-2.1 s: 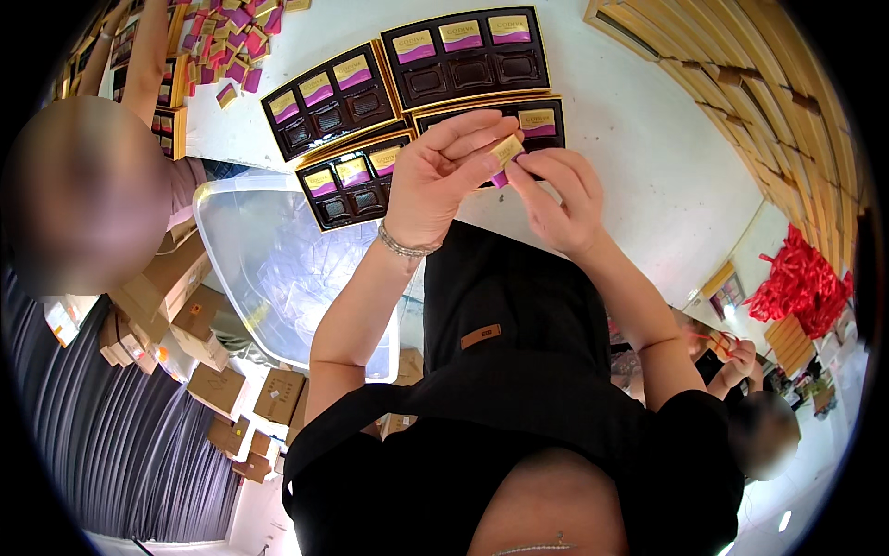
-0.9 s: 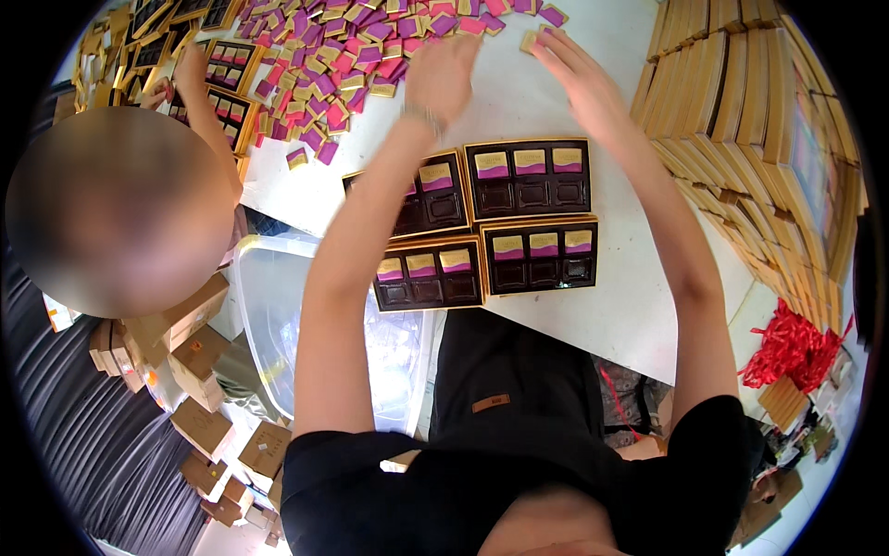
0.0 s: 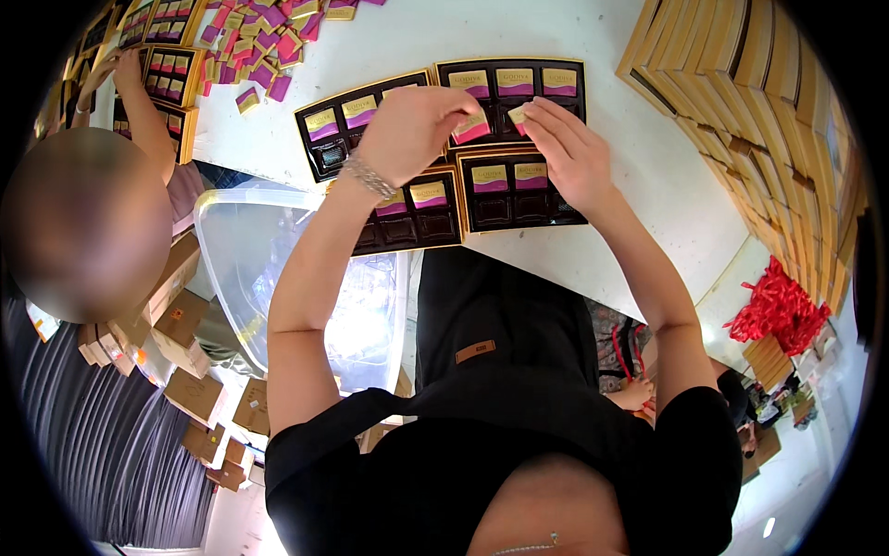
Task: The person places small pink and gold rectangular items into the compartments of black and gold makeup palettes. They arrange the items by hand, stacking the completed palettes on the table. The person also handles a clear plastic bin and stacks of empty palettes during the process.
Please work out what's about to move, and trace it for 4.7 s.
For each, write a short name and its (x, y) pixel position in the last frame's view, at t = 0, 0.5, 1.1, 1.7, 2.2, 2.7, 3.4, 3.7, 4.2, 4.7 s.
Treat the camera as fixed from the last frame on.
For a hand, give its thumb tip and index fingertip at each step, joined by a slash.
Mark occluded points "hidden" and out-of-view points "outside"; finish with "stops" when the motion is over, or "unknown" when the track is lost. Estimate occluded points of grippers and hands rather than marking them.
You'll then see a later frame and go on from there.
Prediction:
pink and gold wrapped square: (522, 120) (504, 118) (517, 120) stops
pink and gold wrapped square: hidden hidden hidden outside (555, 110) (551, 112) (553, 125) stops
pink and gold wrapped square: hidden hidden hidden hidden (418, 53) (413, 136) stops
left hand: (456, 113)/(472, 102) (495, 198)/(487, 115) outside outside (402, 47)/(402, 33) (400, 137)/(393, 119) (444, 203)/(426, 135) outside outside (286, 78)/(284, 48)
right hand: (538, 137)/(528, 119) (516, 184)/(509, 122) outside outside (563, 129)/(544, 126) (577, 124)/(548, 123) (571, 166)/(546, 121) (570, 166)/(547, 123) outside outside

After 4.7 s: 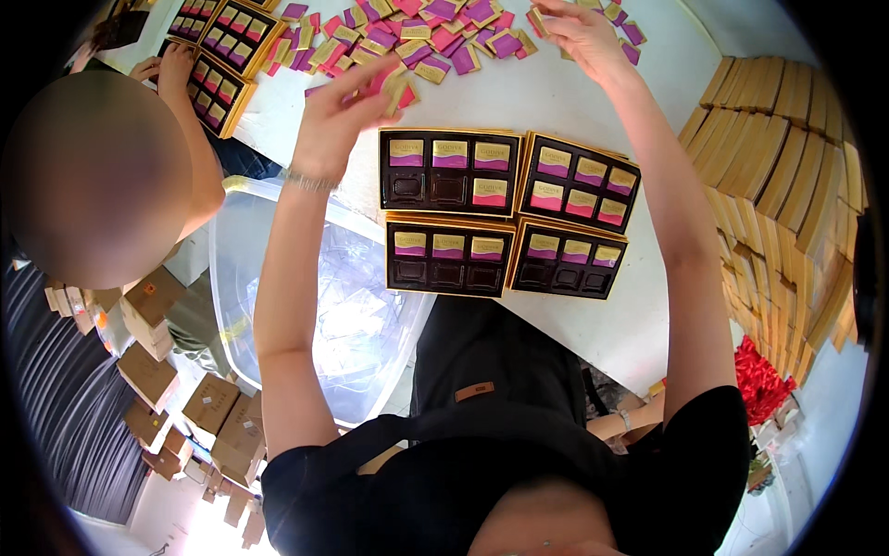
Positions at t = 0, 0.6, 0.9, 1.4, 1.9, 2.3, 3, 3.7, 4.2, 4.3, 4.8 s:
pink and gold wrapped square: (392, 86) (405, 180) (403, 186) (417, 188) (419, 190) (406, 189) stops
pink and gold wrapped square: (538, 21) (468, 170) (440, 189) (450, 185) (447, 191) stops
pink and gold wrapped square: hidden hidden hidden hidden hidden hidden (374, 125) (407, 279) (413, 274) stops
pink and gold wrapped square: hidden hidden hidden hidden hidden (429, 80) (509, 171) (444, 269) stops
left hand: (389, 93)/(391, 60) (397, 175)/(394, 159) (401, 191)/(395, 161) (437, 256)/(417, 181) (426, 234)/(423, 186) (375, 130)/(377, 107) (355, 120)/(355, 104) (395, 260)/(376, 239) (409, 247)/(383, 223) (378, 214)/(356, 193) (350, 67)/(340, 44)
right hand: (540, 26)/(529, 17) (472, 161)/(444, 146) (451, 197)/(428, 177) (475, 248)/(448, 198) (395, 89)/(402, 70) (425, 56)/(410, 62) (499, 156)/(490, 149) (452, 298)/(448, 272) (455, 316)/(444, 274) (455, 291)/(444, 254) (391, 47)/(391, 31)

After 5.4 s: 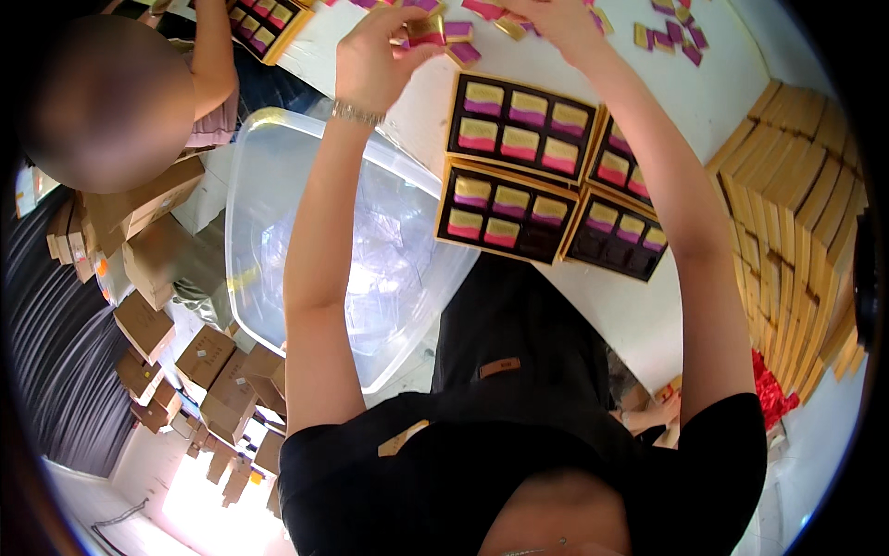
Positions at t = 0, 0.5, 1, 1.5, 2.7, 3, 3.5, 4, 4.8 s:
pink and gold wrapped square: (425, 32) (541, 244) (540, 240) (540, 235) (540, 235) (540, 235) (540, 235) (540, 235) hidden
pink and gold wrapped square: (485, 7) (589, 249) (571, 235) (588, 246) (588, 246) hidden hidden hidden hidden
pink and gold wrapped square: hidden hidden hidden hidden (605, 221) (608, 243) (615, 250) (608, 247) hidden
pink and gold wrapped square: hidden hidden hidden hidden (648, 245) (641, 252) (642, 261) (649, 266) hidden
black and gold palette box: (620, 238) (620, 238) (620, 238) (620, 238) (620, 238) (620, 238) (620, 238) (620, 238) (620, 218)
left hand: (433, 50)/(423, 21) (520, 252)/(539, 223) (513, 250)/(537, 235) (485, 17)/outside (584, 236)/(603, 232) (604, 243)/(611, 227) (603, 260)/(621, 245) (586, 260)/(610, 246) (593, 261)/(620, 245)
right hand: outside (596, 249)/(601, 234) (566, 265)/(577, 235) (554, 17)/(546, 7) (655, 247)/(651, 223) (649, 256)/(646, 238) (646, 268)/(651, 264) (653, 266)/(660, 258) (638, 250)/(652, 246)

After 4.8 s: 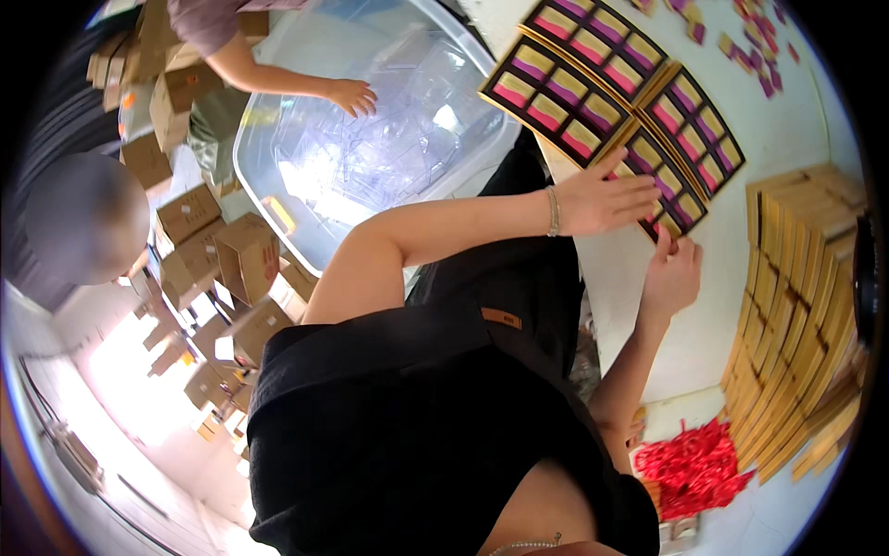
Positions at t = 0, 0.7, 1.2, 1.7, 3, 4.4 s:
black and gold palette box: (556, 100) (556, 100) (556, 100) (556, 100) (539, 112) (552, 112)
clear plastic lid: hidden (486, 130) (382, 115) (727, 141) (541, 118) hidden
left hand: (617, 216)/(650, 210) (485, 153)/(482, 126) (357, 146)/(359, 123) outside (486, 106)/(485, 88) (527, 34)/(518, 24)
right hand: (662, 231)/(676, 236) (640, 227)/(683, 204) (356, 189)/(365, 94) (668, 153)/(775, 135) (548, 170)/(550, 91) outside

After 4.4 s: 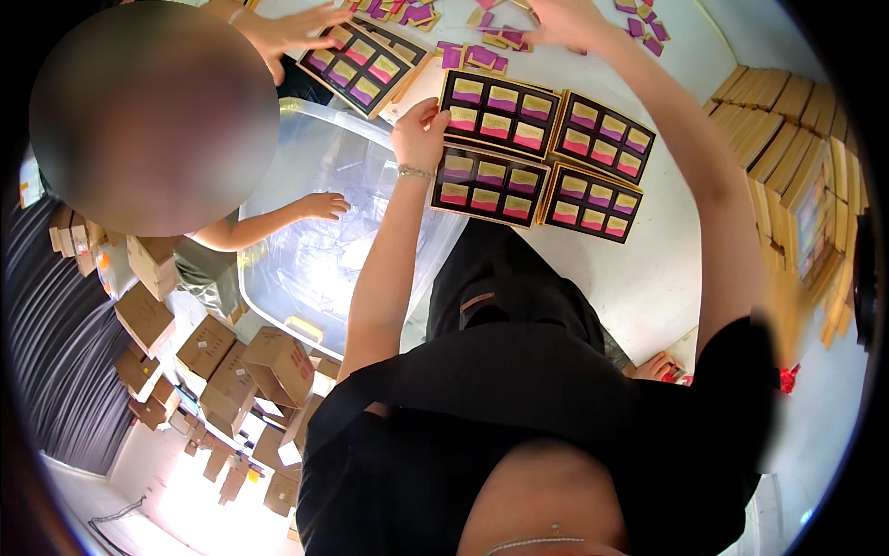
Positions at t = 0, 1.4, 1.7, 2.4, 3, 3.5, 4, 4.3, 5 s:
black and gold palette box: (499, 113) (473, 88) (490, 80) (488, 82) stops
clear plastic lid: hidden hidden hidden hidden (344, 211) (584, 175) (598, 151) (605, 140) (614, 124)
smartphone: hidden hidden hidden hidden hidden hidden (552, 314) (521, 335) hidden
left hand: (441, 115)/(430, 105) (445, 84)/(441, 82) (381, 152)/(382, 153) (395, 182)/(372, 143) (323, 238)/(312, 238) (357, 45)/(361, 41) (467, 54)/(451, 35) (520, 190)/(528, 141) (546, 133)/(596, 72)
right hand: (522, 36)/outside (508, 115)/(488, 56) (514, 114)/(497, 56) (519, 116)/(491, 57) (397, 227)/(362, 189) (601, 238)/(586, 161) (592, 386)/(565, 295) (572, 389)/(526, 305) (628, 169)/(648, 112)

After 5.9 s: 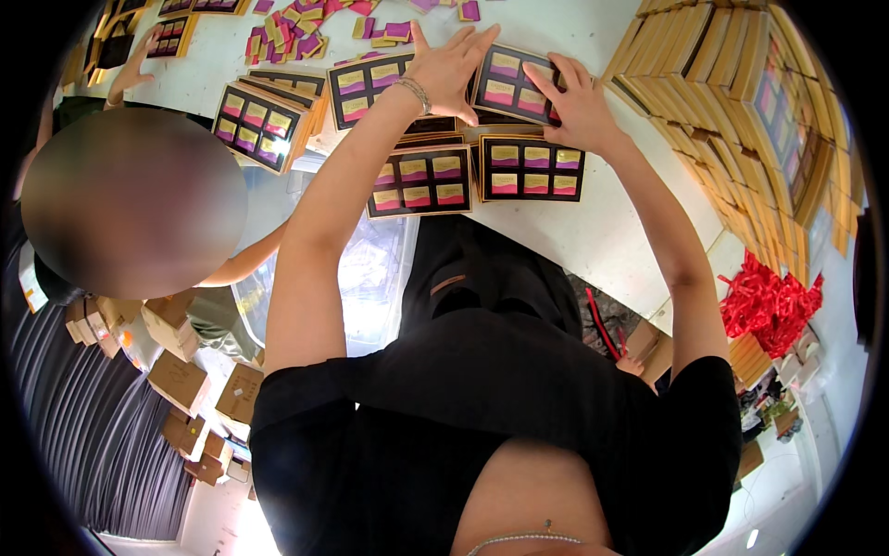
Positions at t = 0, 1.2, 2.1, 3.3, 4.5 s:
left hand: (471, 105)/(501, 33) (406, 77)/(391, 31) (481, 210)/(475, 127) (496, 205)/(496, 132) (394, 188)/(367, 164)
right hand: (551, 122)/(527, 67) outside (551, 203)/(535, 147) (547, 208)/(538, 154) (434, 218)/(416, 154)

